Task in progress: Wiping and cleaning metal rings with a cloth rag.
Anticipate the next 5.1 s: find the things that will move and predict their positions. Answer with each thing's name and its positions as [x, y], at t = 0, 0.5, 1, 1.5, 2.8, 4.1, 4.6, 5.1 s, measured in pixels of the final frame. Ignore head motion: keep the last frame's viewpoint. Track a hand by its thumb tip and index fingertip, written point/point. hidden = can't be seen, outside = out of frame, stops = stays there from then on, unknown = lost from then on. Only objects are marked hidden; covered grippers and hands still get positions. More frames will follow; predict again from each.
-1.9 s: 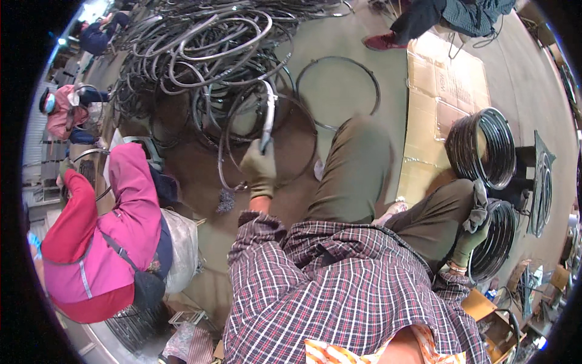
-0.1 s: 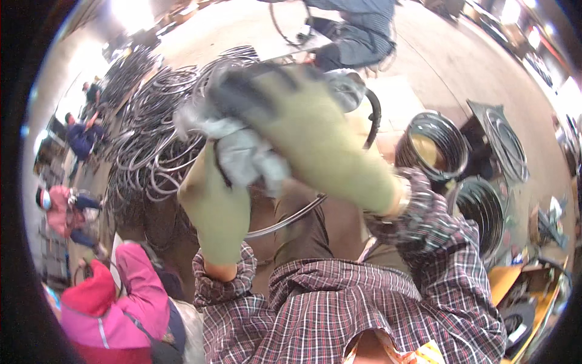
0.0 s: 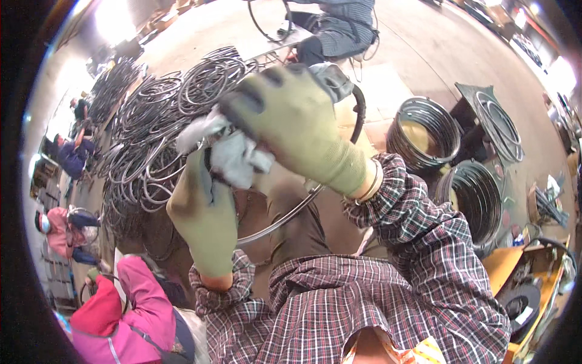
metal ring with small sockets: [280, 159] [287, 161] [300, 155] [308, 147] [301, 138] [299, 140] [277, 132] [298, 144]
grey cloth rag: [232, 147] [256, 123] [246, 137] [318, 93] [268, 101] [303, 86] [361, 92] [282, 104]
left hand: [218, 163]/[211, 148] [238, 153]/[228, 137] [253, 134]/[240, 118] [250, 130]/[240, 112] [208, 144]/[186, 122] [208, 135]/[204, 131] [176, 165]/[170, 154] [258, 117]/[235, 87]
right hand: [250, 126]/[232, 99] [272, 105]/[258, 86] [277, 114]/[264, 83] [316, 97]/[320, 66] [288, 86]/[282, 70] [317, 79]/[317, 61] [356, 98]/[357, 84] [291, 110]/[296, 73]

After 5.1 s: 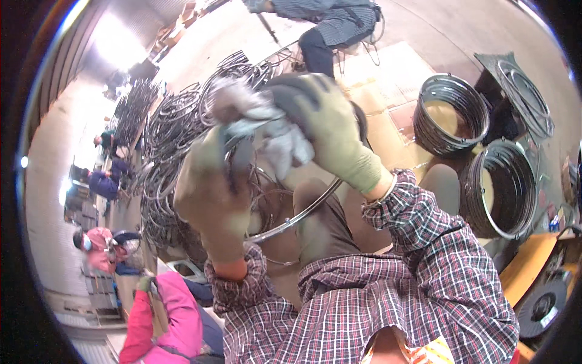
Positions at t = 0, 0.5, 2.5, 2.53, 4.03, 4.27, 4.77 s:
metal ring with small sockets: [289, 166] [288, 168] [272, 170] [281, 166] [268, 164] stops
grey cloth rag: [268, 127] [310, 91] [287, 117] [276, 126] [343, 140] [348, 145] [281, 113]
left hand: [243, 149]/[216, 126] [244, 139]/[232, 120] [191, 189]/[158, 166] [202, 179]/[173, 159] [197, 152]/[186, 150] [179, 172]/[169, 168] [199, 169]/[171, 153]
right hand: [280, 129]/[275, 93] [313, 112]/[307, 75] [294, 116]/[281, 84] [286, 120]/[271, 89] [329, 141]/[336, 111] [348, 140]/[347, 126] [281, 110]/[271, 84]

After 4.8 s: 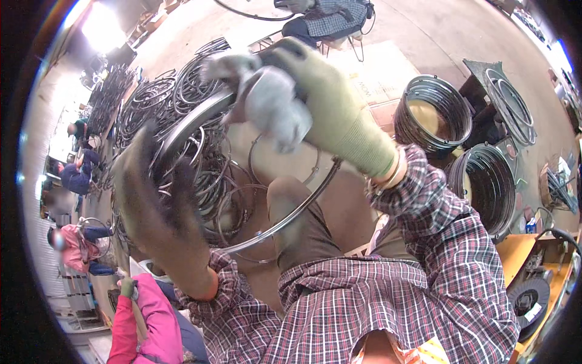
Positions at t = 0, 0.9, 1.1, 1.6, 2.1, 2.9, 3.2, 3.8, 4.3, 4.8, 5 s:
metal ring with small sockets: [250, 164] [238, 164] [241, 165] [250, 173] [252, 169] [250, 172] [237, 182] [265, 170] [254, 167] [250, 162] [264, 167]
grey cloth rag: [268, 100] [321, 148] [327, 144] [270, 119] [293, 99] [314, 114] [322, 147] [234, 131] [292, 93] [318, 110] [303, 119]
left hand: [166, 168]/[133, 147] [168, 154]/[149, 154] [142, 189]/[130, 183] [169, 183]/[143, 146] [163, 172]/[144, 165] [154, 185]/[135, 175] [143, 207]/[131, 199] [196, 176]/[167, 158] [163, 175]/[152, 167] [150, 163]/[138, 152] [160, 149]/[142, 130]
right hand: [268, 97]/[260, 65] [327, 147]/[328, 136] [332, 148]/[338, 141] [274, 113]/[260, 78] [286, 123]/[288, 87] [308, 132]/[310, 111] [331, 147]/[334, 146] [257, 131]/[238, 93] [286, 117]/[291, 83] [307, 123]/[308, 110] [300, 84]/[306, 53]

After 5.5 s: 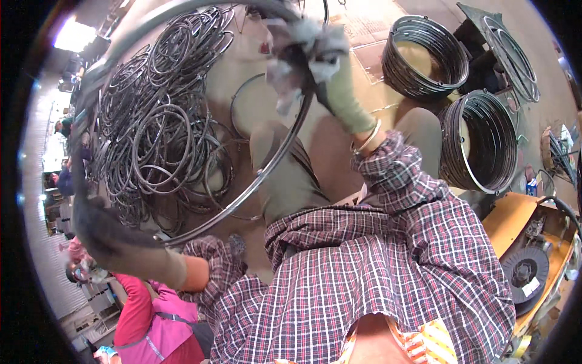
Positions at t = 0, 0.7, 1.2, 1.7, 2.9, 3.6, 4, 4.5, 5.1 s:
metal ring with small sockets: [193, 114] [234, 123] [225, 123] [212, 129] [279, 10] [457, 130] [479, 147] [488, 126] [477, 141]
grey cloth rag: [300, 56] [317, 52] [282, 58] [286, 68] [417, 87] [500, 165] [516, 181] [525, 180] [508, 190]
left hand: [93, 211]/[77, 195] [138, 125]/[120, 116] [108, 155]/[103, 145] [98, 174]/[94, 163] [104, 101]/[118, 97] [361, 48]/[374, 49] [386, 40]/[403, 44] [434, 84]/[439, 73] [452, 102]/[447, 90]
right hand: [295, 63]/[302, 51] [304, 68]/[307, 49] [276, 58]/[287, 22] [292, 70]/[297, 59] [419, 81]/[402, 69] [495, 169]/[495, 157] [509, 188]/[512, 180] [527, 177]/[526, 181] [511, 182]/[510, 190]

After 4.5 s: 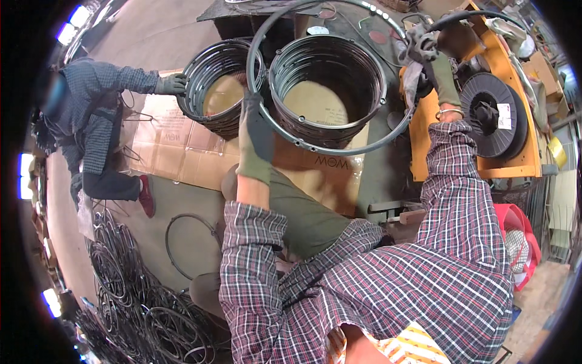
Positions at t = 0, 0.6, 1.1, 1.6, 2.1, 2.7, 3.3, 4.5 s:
metal ring with small sockets: [332, 76] [346, 89] [345, 93] [340, 91] [344, 89] [341, 89] [340, 88] [355, 67]
grey cloth rag: [416, 56] [415, 75] [416, 79] [412, 92] [418, 92] [415, 108] [413, 102] [268, 240]
left hand: [259, 104]/[254, 88] [291, 91]/[280, 83] [293, 97]/[283, 90] [280, 76]/[272, 69] [274, 84]/[273, 78] [290, 95]/[274, 91] [290, 94]/[273, 89] [267, 289]/[269, 285]
right hand: [415, 52]/[419, 54] [409, 68]/[417, 73] [413, 71]/[422, 75] [411, 81]/[419, 88] [414, 85]/[419, 91] [413, 101]/[417, 104] [412, 100]/[417, 101] [279, 233]/[257, 231]

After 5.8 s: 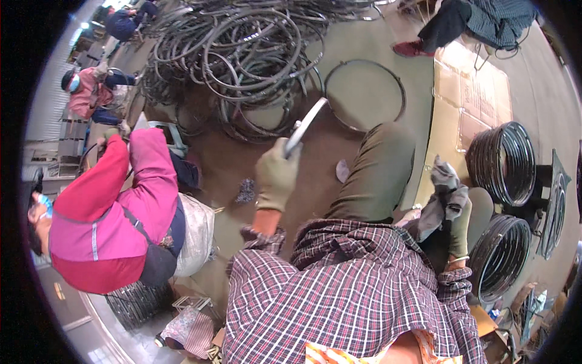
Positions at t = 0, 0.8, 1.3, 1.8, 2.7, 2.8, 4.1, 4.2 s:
grey cloth rag: [444, 193] [480, 103] [476, 98] [483, 40] [473, 120] [454, 125] [503, 75] [504, 88]
metal ring with small sockets: [300, 138] [380, 110] [387, 80] [439, 97] [416, 72] [407, 70] [436, 101] [438, 99]
left hand: [300, 146]/[291, 146] [314, 93]/[295, 71] outside [459, 20]/[457, 1] outside outside [428, 32]/outside [424, 28]/outside
right hand: [449, 197]/[450, 199] [479, 101]/[500, 78] [477, 92]/[485, 83] [500, 46]/[510, 25] [468, 121]/[471, 119] [453, 124]/[456, 122] [497, 76]/[526, 59] [490, 89]/[510, 76]

